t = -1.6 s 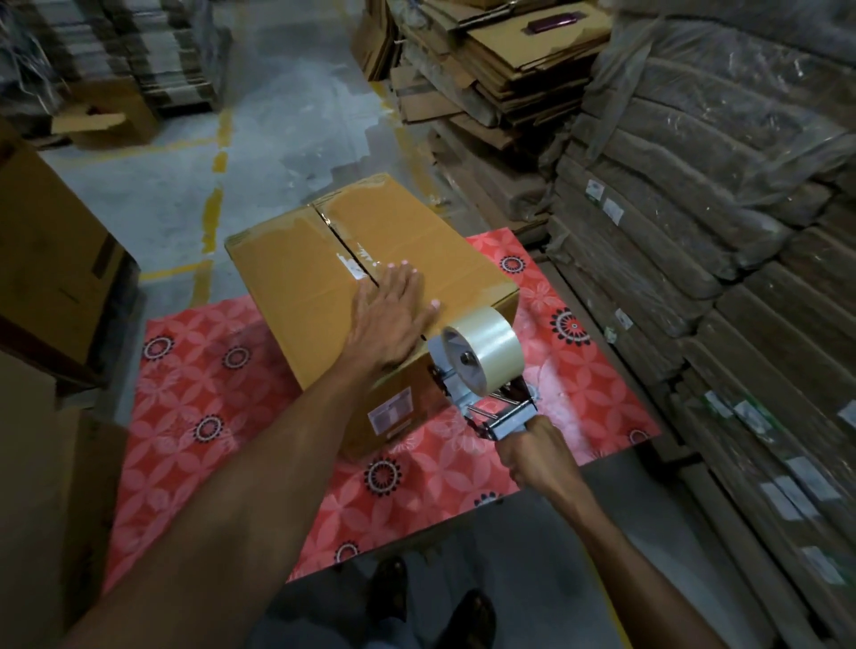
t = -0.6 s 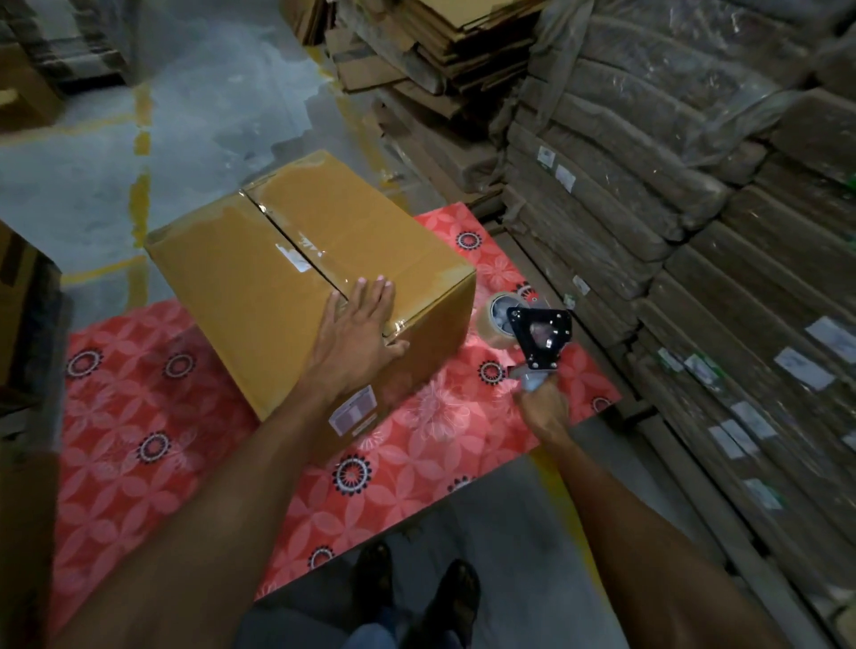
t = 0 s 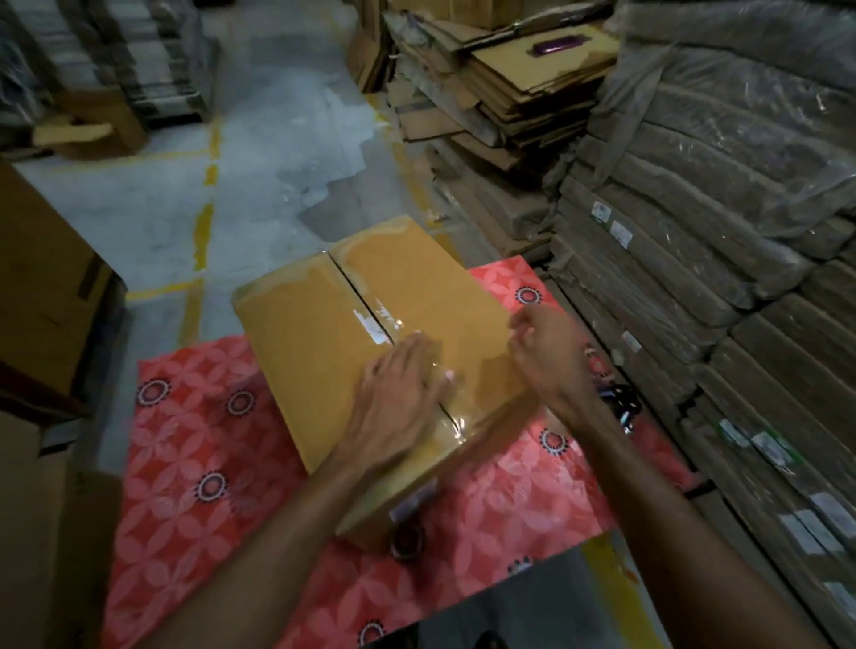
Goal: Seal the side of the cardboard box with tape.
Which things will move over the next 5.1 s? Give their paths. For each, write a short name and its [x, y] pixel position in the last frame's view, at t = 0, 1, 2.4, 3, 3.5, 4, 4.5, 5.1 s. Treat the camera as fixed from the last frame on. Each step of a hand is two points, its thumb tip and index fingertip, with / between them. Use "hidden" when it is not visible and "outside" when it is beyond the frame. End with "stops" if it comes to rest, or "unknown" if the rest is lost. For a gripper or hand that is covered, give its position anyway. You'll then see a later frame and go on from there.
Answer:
brown cardboard box: [391, 361] [385, 362] [354, 407] [343, 444] [350, 434] stops
handheld tape dispenser: [615, 404] [615, 404] [615, 404] [606, 419] [589, 378] [519, 262] [481, 269] [487, 296]
left hand: [448, 370]/[433, 336] [334, 275]/[334, 249] [330, 364]/[294, 335] [499, 402]/[476, 347] [481, 344]/[480, 325] [461, 273]/[457, 283] [433, 288]/[431, 284] [397, 244]/[396, 257]
right hand: [522, 342]/[512, 330] [350, 321]/[357, 288] [452, 441]/[486, 382] [611, 439]/[647, 438] [596, 426]/[596, 436] [506, 337]/[506, 334] [467, 339]/[476, 335] [469, 361]/[476, 362]

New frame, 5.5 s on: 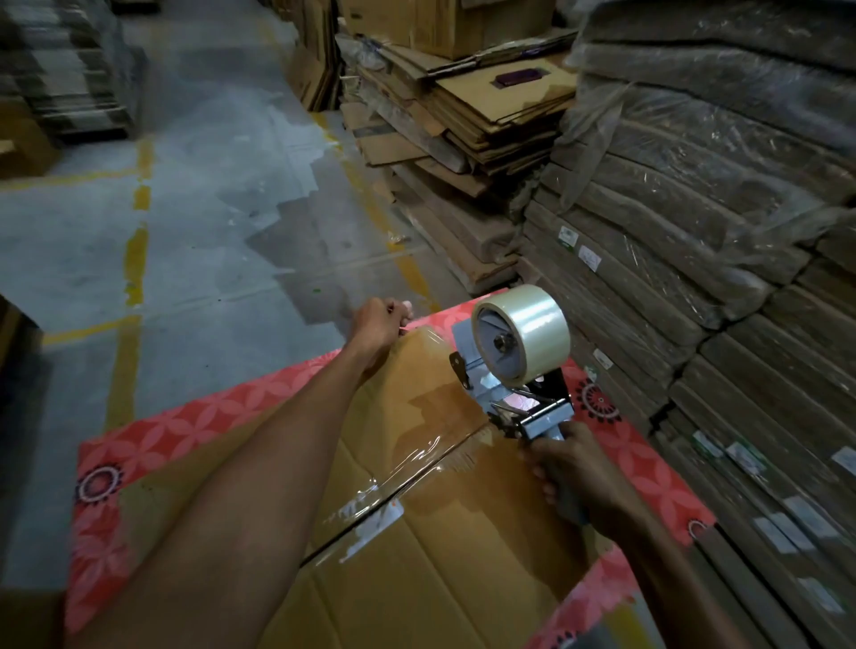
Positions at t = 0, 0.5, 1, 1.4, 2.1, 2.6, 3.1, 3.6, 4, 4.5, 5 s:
handheld tape dispenser: [518, 375] [498, 372] [557, 421] [575, 444] [662, 525] [682, 573] [736, 602] [606, 462] [609, 479] stops
left hand: [404, 305]/[411, 321] [402, 312]/[395, 313] [443, 336]/[439, 322] [493, 411]/[453, 338] [552, 452]/[534, 426] [639, 512]/[592, 495] [646, 535]/[602, 498] [633, 562]/[606, 476] [488, 397]/[461, 366] [440, 332]/[430, 338] [483, 372]/[471, 335]
right hand: [525, 457]/[529, 454] [517, 442]/[518, 451] [594, 512]/[611, 522] [627, 551]/[629, 550] outside outside outside [623, 540]/[640, 537] [633, 475]/[643, 472] [434, 365]/[440, 335] [519, 468]/[516, 418]

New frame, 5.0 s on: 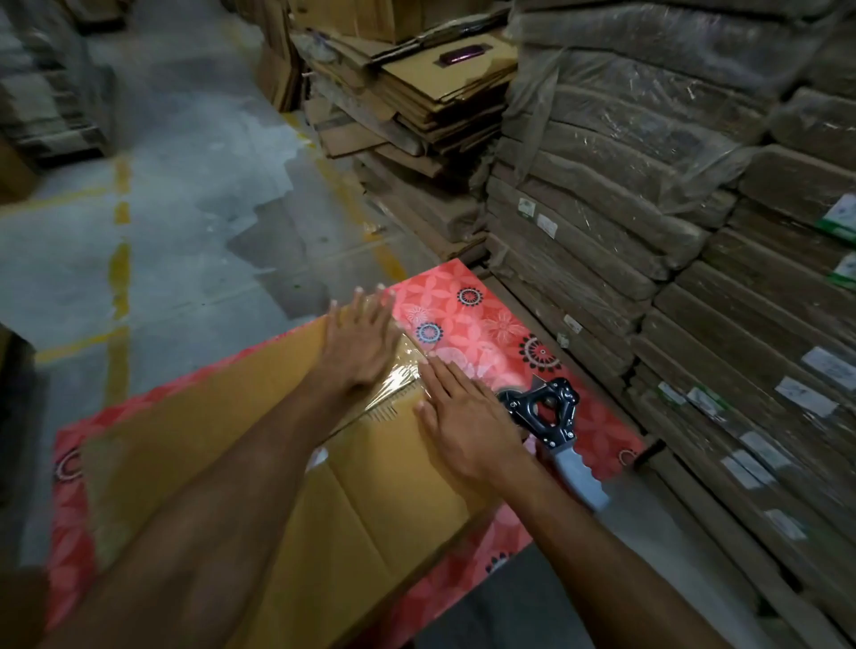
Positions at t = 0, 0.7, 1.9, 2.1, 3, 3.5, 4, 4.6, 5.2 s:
brown cardboard box: [314, 468] [313, 478] [296, 468] [316, 472] [339, 467] stops
handheld tape dispenser: [548, 422] [548, 422] [548, 422] [548, 422] [530, 295] [452, 266] [455, 263] [472, 254] [447, 258]
left hand: [397, 323]/[390, 293] [366, 377]/[340, 339] [391, 430]/[384, 381] [421, 416]/[438, 378] [443, 309]/[446, 318] [404, 300]/[409, 298] [388, 291]/[389, 292] [419, 289]/[425, 293] [388, 288]/[382, 290]
right hand: [422, 399]/[425, 360] [455, 526]/[519, 473] [393, 506]/[394, 442] [435, 493]/[418, 439] [533, 366]/[535, 366] [457, 346]/[465, 342] [454, 342]/[461, 337] [472, 336]/[473, 322] [455, 334]/[454, 328]

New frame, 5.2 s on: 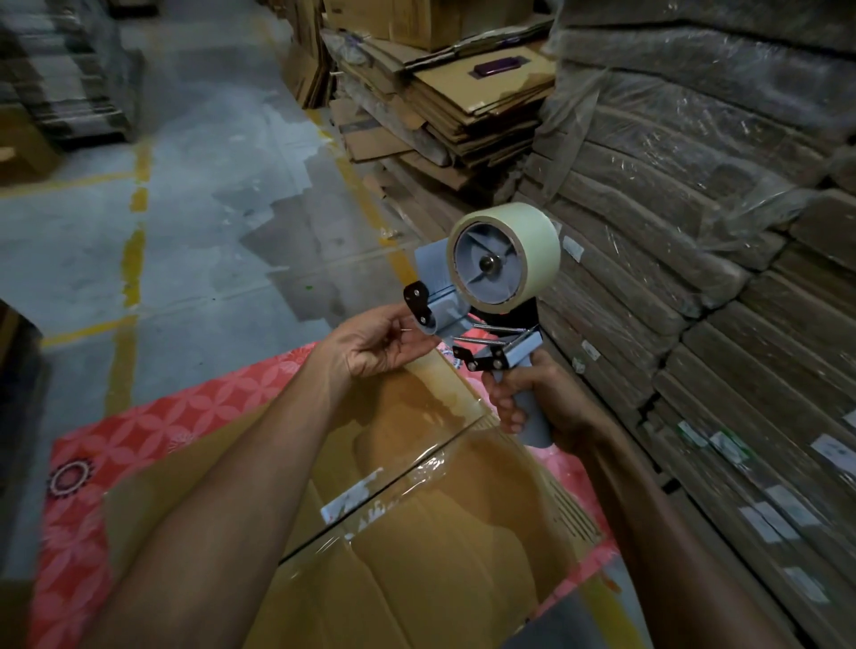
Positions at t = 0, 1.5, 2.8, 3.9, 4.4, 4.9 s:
handheld tape dispenser: [488, 301] [480, 352] [532, 422] [639, 543] [658, 571] [625, 557]
left hand: [419, 327]/[416, 335] [404, 328]/[401, 328] [463, 405]/[440, 335] [532, 414]/[518, 398] [594, 498]/[562, 510] [600, 494]/[576, 495]
right hand: [496, 393]/[495, 386] [489, 438]/[494, 440] [591, 539]/[601, 550] outside outside outside

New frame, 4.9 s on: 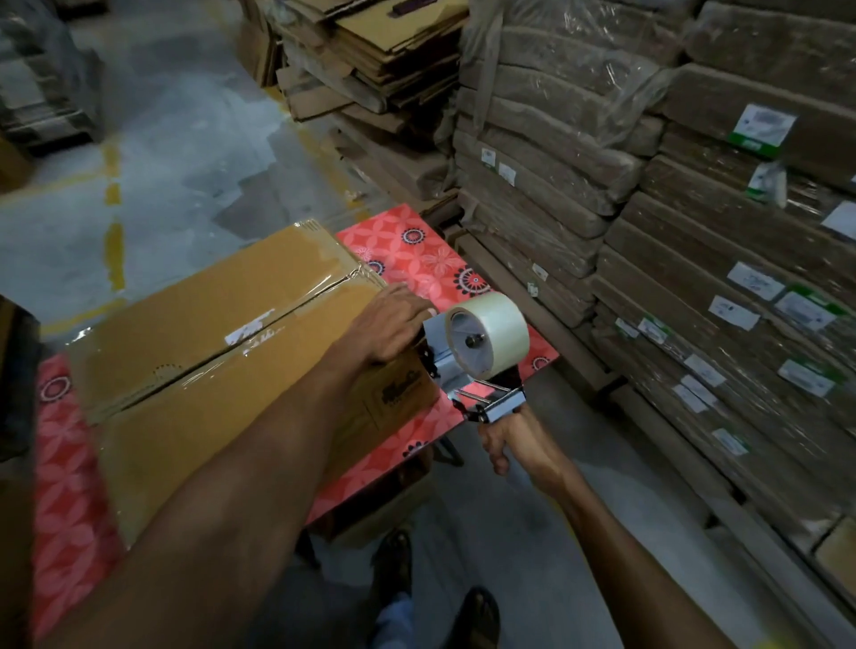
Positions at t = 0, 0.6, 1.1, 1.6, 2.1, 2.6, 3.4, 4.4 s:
brown cardboard box: [251, 372] [251, 372] [251, 372] [251, 372] [251, 372] [251, 372] [274, 373] [277, 368]
handheld tape dispenser: [477, 364] [479, 315] stops
left hand: [432, 301]/[434, 319] [444, 353]/[442, 321] [324, 244]/[312, 221] [312, 227]/[318, 211] [342, 257]/[344, 231] [344, 263]/[347, 238] [297, 342]/[273, 307] [118, 401]/[97, 376]
right hand: [490, 457]/[495, 448] [476, 368]/[488, 363] [384, 241]/[378, 235] [314, 243]/[317, 218] [343, 277]/[351, 249] [398, 353]/[405, 312] [419, 418]/[431, 359] [332, 296]/[351, 270]

